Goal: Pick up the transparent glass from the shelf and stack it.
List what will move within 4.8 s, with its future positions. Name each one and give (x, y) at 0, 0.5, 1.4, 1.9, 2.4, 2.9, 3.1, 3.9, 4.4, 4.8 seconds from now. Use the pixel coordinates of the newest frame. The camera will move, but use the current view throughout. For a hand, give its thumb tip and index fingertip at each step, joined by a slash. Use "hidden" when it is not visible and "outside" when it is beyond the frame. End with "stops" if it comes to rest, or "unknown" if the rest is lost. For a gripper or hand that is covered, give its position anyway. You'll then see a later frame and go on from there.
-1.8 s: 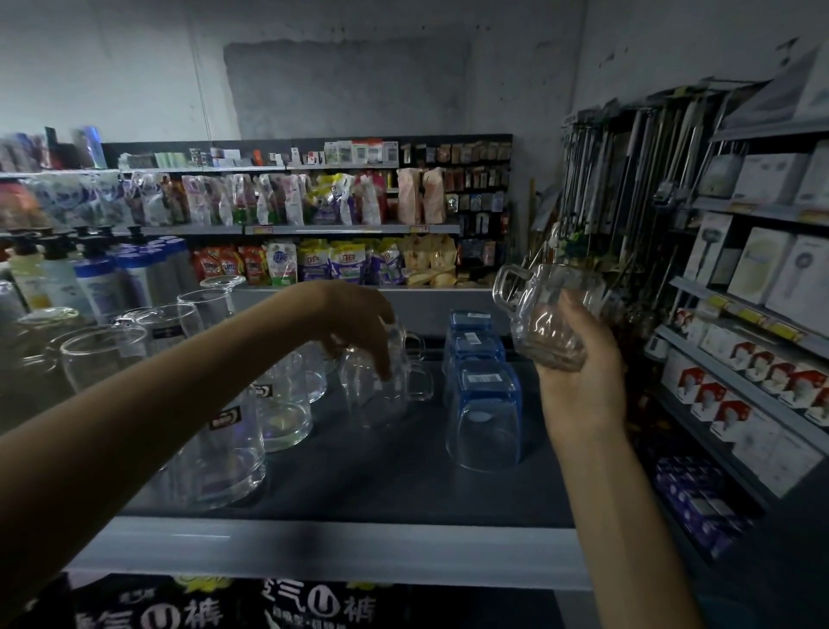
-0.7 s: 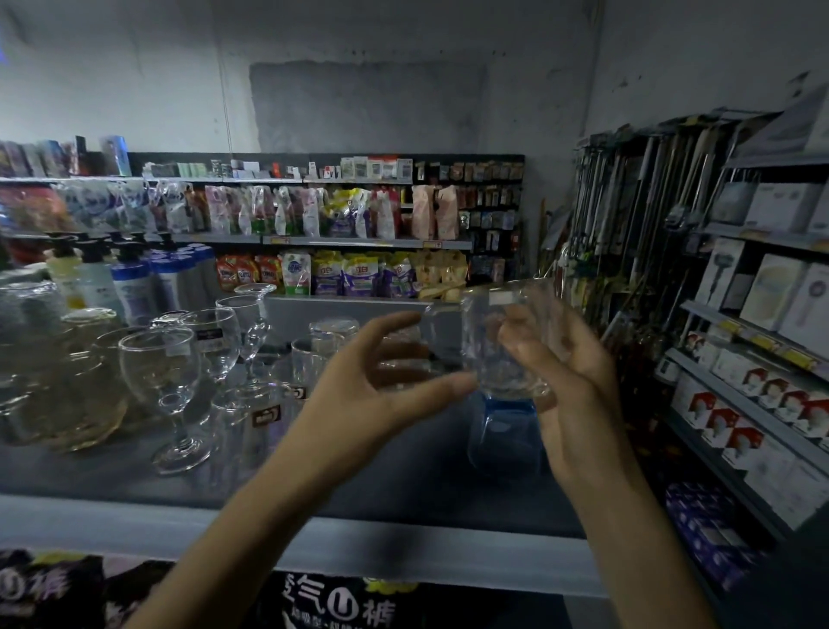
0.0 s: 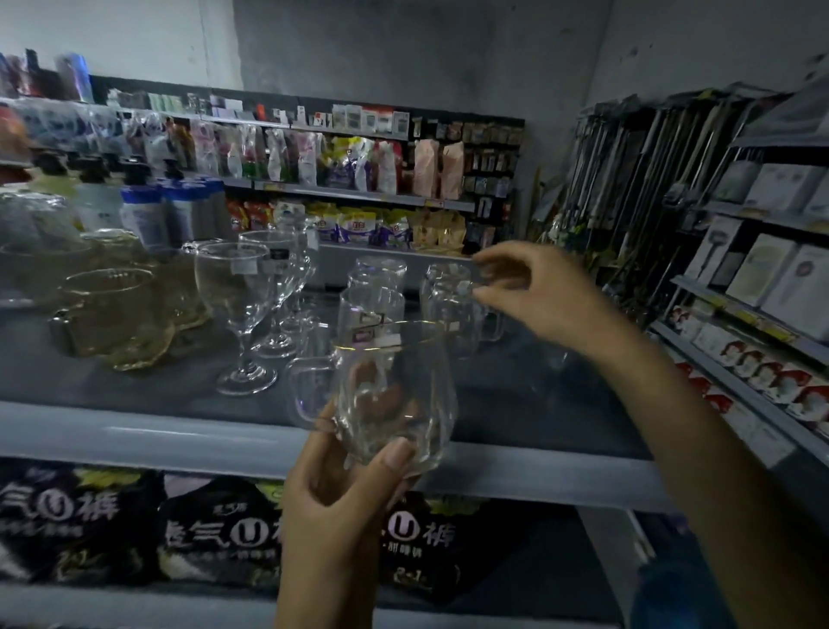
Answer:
gold-rimmed clear glass mug: (394, 396) (351, 457) (342, 478) (409, 469) (458, 381) (465, 365) (465, 369) (460, 355) (459, 348) (459, 345)
left hand: (426, 485)/(391, 383) (378, 618)/(370, 453) outside/(353, 455) (427, 581)/(392, 445) (510, 456)/(461, 319) (495, 386)/(480, 325) (493, 386)/(474, 334) (470, 371)/(434, 340) (467, 363)/(429, 332) (492, 360)/(412, 311)
right hand: (470, 298)/(469, 261) (435, 337)/(455, 273) (452, 334)/(456, 280) (459, 343)/(425, 302) (495, 416)/(485, 333) (492, 389)/(502, 318) (477, 400)/(499, 322) (473, 386)/(500, 314) (492, 384)/(493, 309) (451, 271)/(454, 250)

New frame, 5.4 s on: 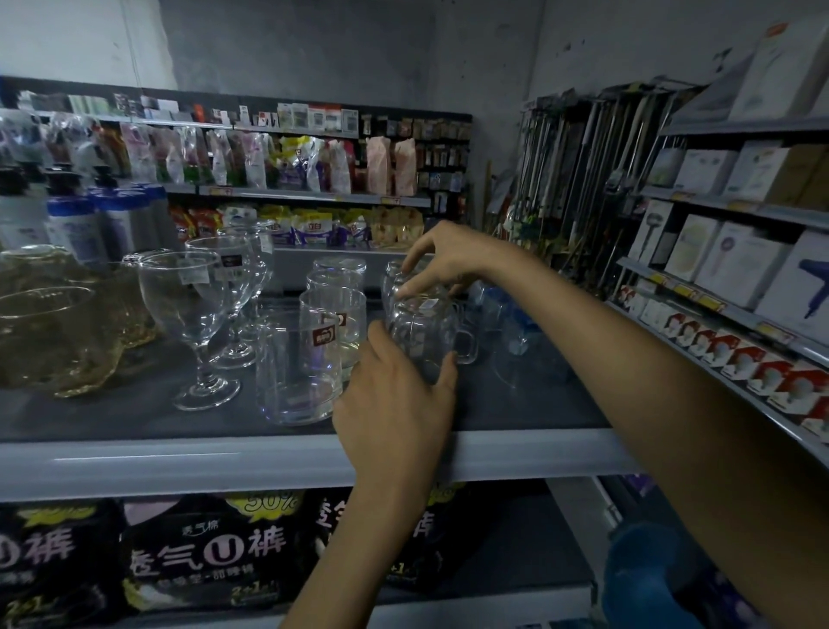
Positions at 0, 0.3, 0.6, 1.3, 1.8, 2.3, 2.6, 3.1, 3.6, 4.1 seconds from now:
left hand: (452, 348)/(378, 322) (453, 349)/(377, 322) (455, 348)/(377, 320) (461, 345)/(379, 312) (462, 346)/(381, 315) (447, 346)/(379, 314) (451, 344)/(381, 313) (444, 346)/(381, 308) (440, 339)/(386, 298) (435, 341)/(382, 306)
right hand: (399, 295)/(403, 276) (400, 295)/(407, 277) (400, 295)/(406, 276) (409, 291)/(412, 277) (409, 282)/(417, 264) (448, 328)/(426, 286) (451, 336)/(426, 293) (460, 345)/(444, 286) (453, 379)/(458, 313) (453, 385)/(453, 319)

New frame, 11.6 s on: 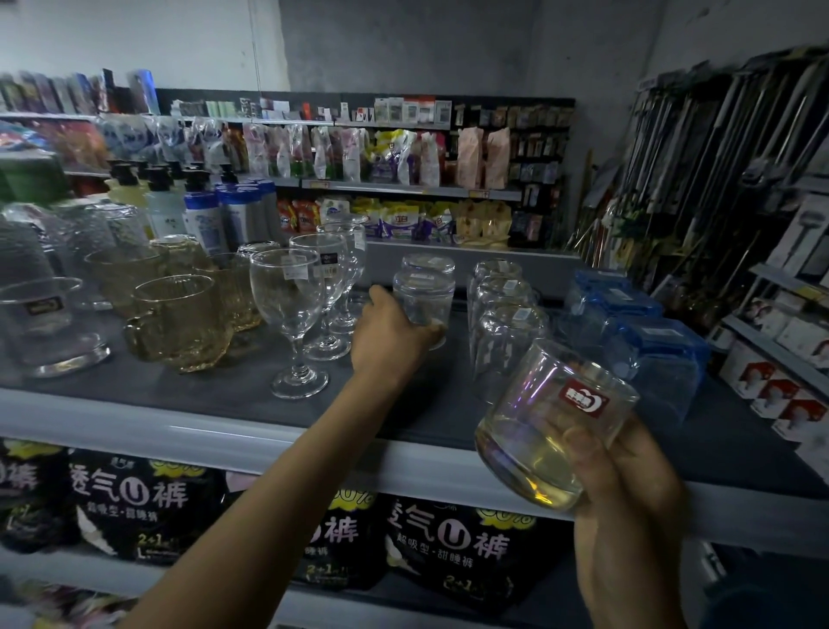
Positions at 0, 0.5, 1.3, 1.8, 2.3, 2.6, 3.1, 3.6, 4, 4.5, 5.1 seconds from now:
yellowish iridescent glass tumbler: hidden hidden (546, 432) (497, 467) (394, 406) (393, 392) (399, 342) (404, 354) (407, 345) (409, 342) (411, 339)
small clear glass tumbler: (422, 309) (420, 306) (411, 292) stops
left hand: (456, 325)/(397, 301) (442, 327)/(392, 303) (464, 341)/(412, 309) (501, 516)/(488, 404) (382, 473)/(377, 389) (422, 477)/(381, 368) (414, 390)/(393, 342) (415, 386)/(381, 340) (403, 365)/(371, 326) (400, 353)/(370, 323) (403, 343)/(375, 315)

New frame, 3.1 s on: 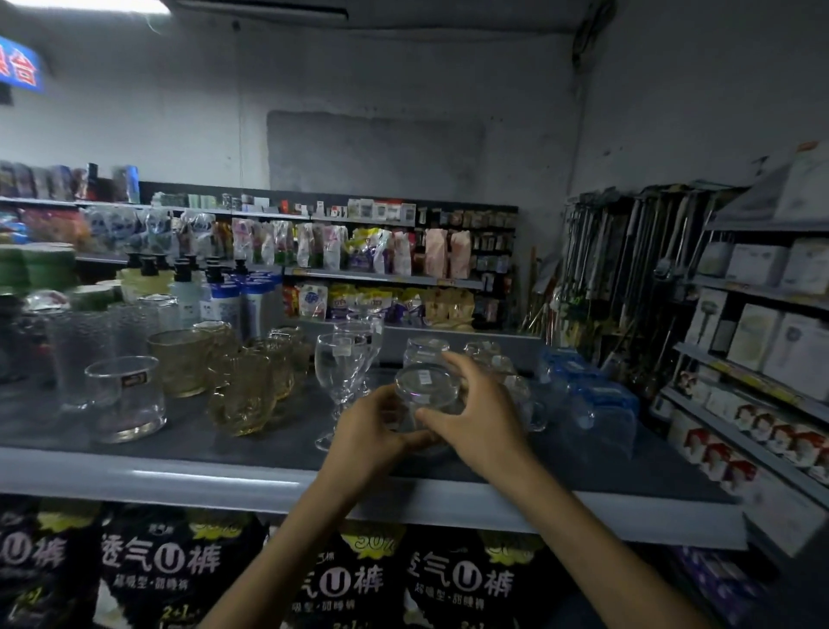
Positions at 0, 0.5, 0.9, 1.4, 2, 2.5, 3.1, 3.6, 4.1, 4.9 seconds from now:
yellowish iridescent glass tumbler: (426, 402) (425, 413) (426, 406) (426, 404) (427, 401) (428, 401) (428, 381) stops
clear tumbler with red label: (127, 398) (127, 398) (127, 398) (127, 398) (127, 398) (127, 398) (127, 398) (106, 399) (60, 447) (441, 442)
left hand: (443, 436)/(419, 404) (437, 438)/(407, 403) (425, 422)/(396, 393) (422, 413)/(395, 391) (425, 405)/(397, 385) (422, 408)/(400, 388) (96, 405)/(76, 364) (114, 395)/(95, 386) outside (429, 492)/(404, 420)
right hand: (417, 410)/(438, 345) (414, 412)/(450, 371) (422, 404)/(446, 382) (421, 411)/(442, 398) (427, 405)/(441, 399) (428, 410)/(439, 397) (131, 433)/(131, 372) (114, 421)/(169, 350) outside/(82, 385) (418, 478)/(478, 402)

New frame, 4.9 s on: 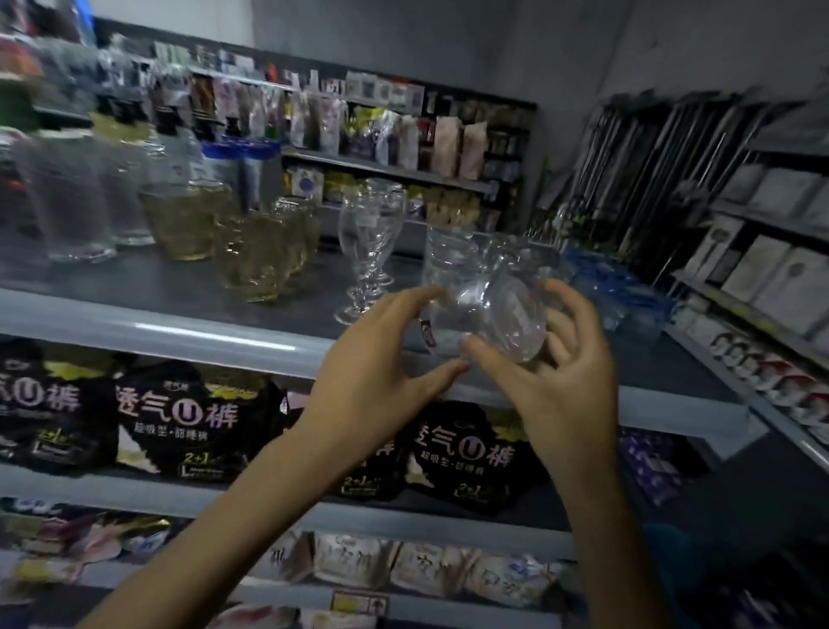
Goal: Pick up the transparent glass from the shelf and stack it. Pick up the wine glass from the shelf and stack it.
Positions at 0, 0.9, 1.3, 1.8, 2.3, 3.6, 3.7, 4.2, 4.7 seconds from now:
clear tumbler with red label: (486, 315) (458, 307) stops
wine glass with white sticker: (365, 249) (365, 249) (365, 249) (365, 249) (365, 249) (365, 249) (365, 249) (363, 248) (328, 185)
wine glass with black label: (380, 227) (380, 227) (380, 227) (380, 227) (380, 227) (380, 227) (380, 227) (376, 235) (401, 190)
left hand: (470, 363)/(445, 291) (459, 326)/(430, 292) (470, 320)/(427, 265) (460, 325)/(435, 254) (455, 330)/(431, 281) (458, 322)/(438, 278) (440, 310)/(428, 265) (400, 240)/(374, 224) (357, 193)/(331, 189)
right hand: (465, 346)/(533, 277) (447, 309)/(482, 253) (484, 302)/(506, 261) (479, 303)/(500, 266) (470, 314)/(482, 274) (483, 312)/(500, 261) (497, 282)/(502, 241) (390, 233)/(379, 209) (396, 185)/(412, 169)

